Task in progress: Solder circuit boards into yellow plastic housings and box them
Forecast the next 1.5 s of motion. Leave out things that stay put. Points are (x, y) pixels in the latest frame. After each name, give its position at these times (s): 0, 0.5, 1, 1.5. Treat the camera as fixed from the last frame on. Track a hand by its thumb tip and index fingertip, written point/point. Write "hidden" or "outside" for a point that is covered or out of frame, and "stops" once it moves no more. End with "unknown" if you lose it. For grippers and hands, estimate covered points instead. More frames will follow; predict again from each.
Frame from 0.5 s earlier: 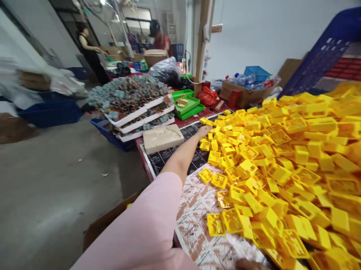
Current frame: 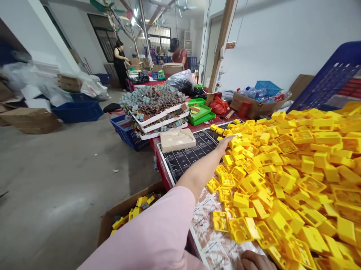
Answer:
left hand: (236, 134)/(235, 135) (299, 161)/(301, 163) (214, 146)/(219, 148) (233, 148)/(230, 145)

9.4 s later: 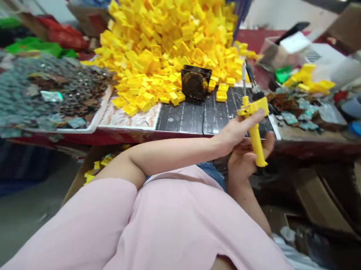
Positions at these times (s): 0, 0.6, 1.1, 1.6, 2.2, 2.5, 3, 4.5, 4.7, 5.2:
yellow soldering gun: (254, 116) (284, 78) (232, 88) (215, 101) (196, 100) (184, 103) (188, 101) (189, 104) (183, 103) (186, 103)
yellow plastic housing: hidden hidden (182, 112) (178, 120) (171, 121) stops
yellow plastic housing: (222, 96) (222, 96) (222, 98) (200, 109) (184, 112) (174, 115) stops
yellow plastic housing: hidden hidden (162, 107) (158, 104) (158, 104) (161, 113) (175, 108) (173, 106) stops
bunch of wired circuit boards: hidden hidden hidden hidden hidden hidden hidden hidden (48, 77) outside
left hand: (264, 106)/(270, 115) (183, 101)/(184, 96) (173, 112)/(178, 108) (167, 122)/(179, 130) (166, 120)/(171, 116) (157, 114)/(160, 108) (167, 104)/(172, 107) (52, 71)/(41, 72) (53, 72)/(52, 78) outside/(0, 32)
right hand: (221, 145)/(229, 128) (269, 91)/(278, 69) (218, 101)/(225, 94) (199, 116)/(202, 108) (185, 117)/(184, 110) (175, 120)/(175, 112) (177, 119)/(177, 111) (184, 115)/(178, 110) (177, 113)/(174, 111) (178, 112)/(180, 112)

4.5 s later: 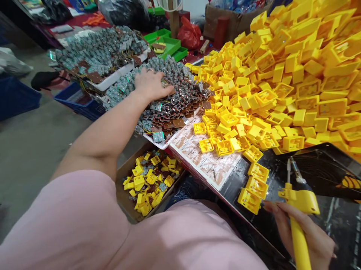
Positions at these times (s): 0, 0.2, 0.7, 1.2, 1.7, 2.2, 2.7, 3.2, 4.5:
yellow soldering gun: (299, 206) (296, 206) (300, 209) (296, 204) (305, 215) (319, 236) (337, 264) (295, 244) (316, 253)
bunch of wired circuit boards: hidden (164, 85) (159, 56) (206, 129) stops
small circuit board with wires: hidden hidden hidden (196, 90) (164, 90) (200, 140) (233, 187) (236, 183) hidden
left hand: (170, 82)/(161, 77) (170, 85)/(165, 85) (172, 36)/(160, 47) (201, 100)/(200, 87) (173, 78)/(167, 83) (239, 186)/(238, 187) (240, 189)/(237, 190) (240, 185)/(236, 184) (239, 184)/(234, 183)
right hand: (274, 206)/(271, 195) (270, 204)/(268, 198) (273, 205)/(275, 204) (270, 203)/(271, 201) (272, 207)/(278, 204) unknown

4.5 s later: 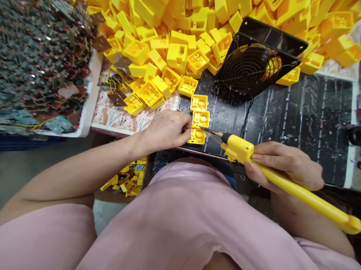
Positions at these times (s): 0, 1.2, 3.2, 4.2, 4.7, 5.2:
yellow soldering gun: (243, 151) (235, 159) (218, 111) (221, 116) (240, 119) (247, 146)
yellow plastic housing: (197, 137) (197, 137) (123, 92) (113, 87) stops
yellow plastic housing: (201, 119) (201, 119) (200, 121) (196, 130) stops
small circuit board with wires: hidden (185, 136) (105, 66) (117, 70) stops
left hand: (185, 128)/(184, 130) (186, 137)/(184, 139) (118, 91)/(116, 93) unknown
right hand: (238, 159)/(245, 160) (235, 168)/(246, 170) (203, 132)/(204, 123) (199, 139)/(202, 124) (211, 147)/(218, 124) (239, 154)/(253, 139)

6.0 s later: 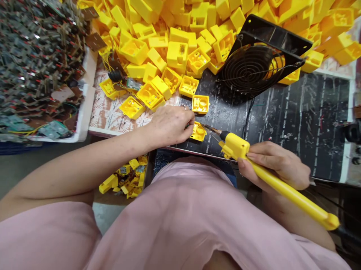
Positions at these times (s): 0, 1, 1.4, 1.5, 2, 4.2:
yellow soldering gun: (239, 149) (238, 149) (226, 150) (235, 150) (240, 148) (238, 154)
left hand: (188, 124)/(185, 125) (187, 123)/(185, 124) (187, 123)/(185, 124) (187, 123)/(186, 124) (187, 123)/(185, 124) (188, 133)/(186, 136)
right hand: (237, 155)/(246, 163) (234, 157)/(244, 158) (223, 160)/(235, 164) (226, 161)/(239, 165) (233, 158)/(247, 163) (238, 166)/(246, 164)

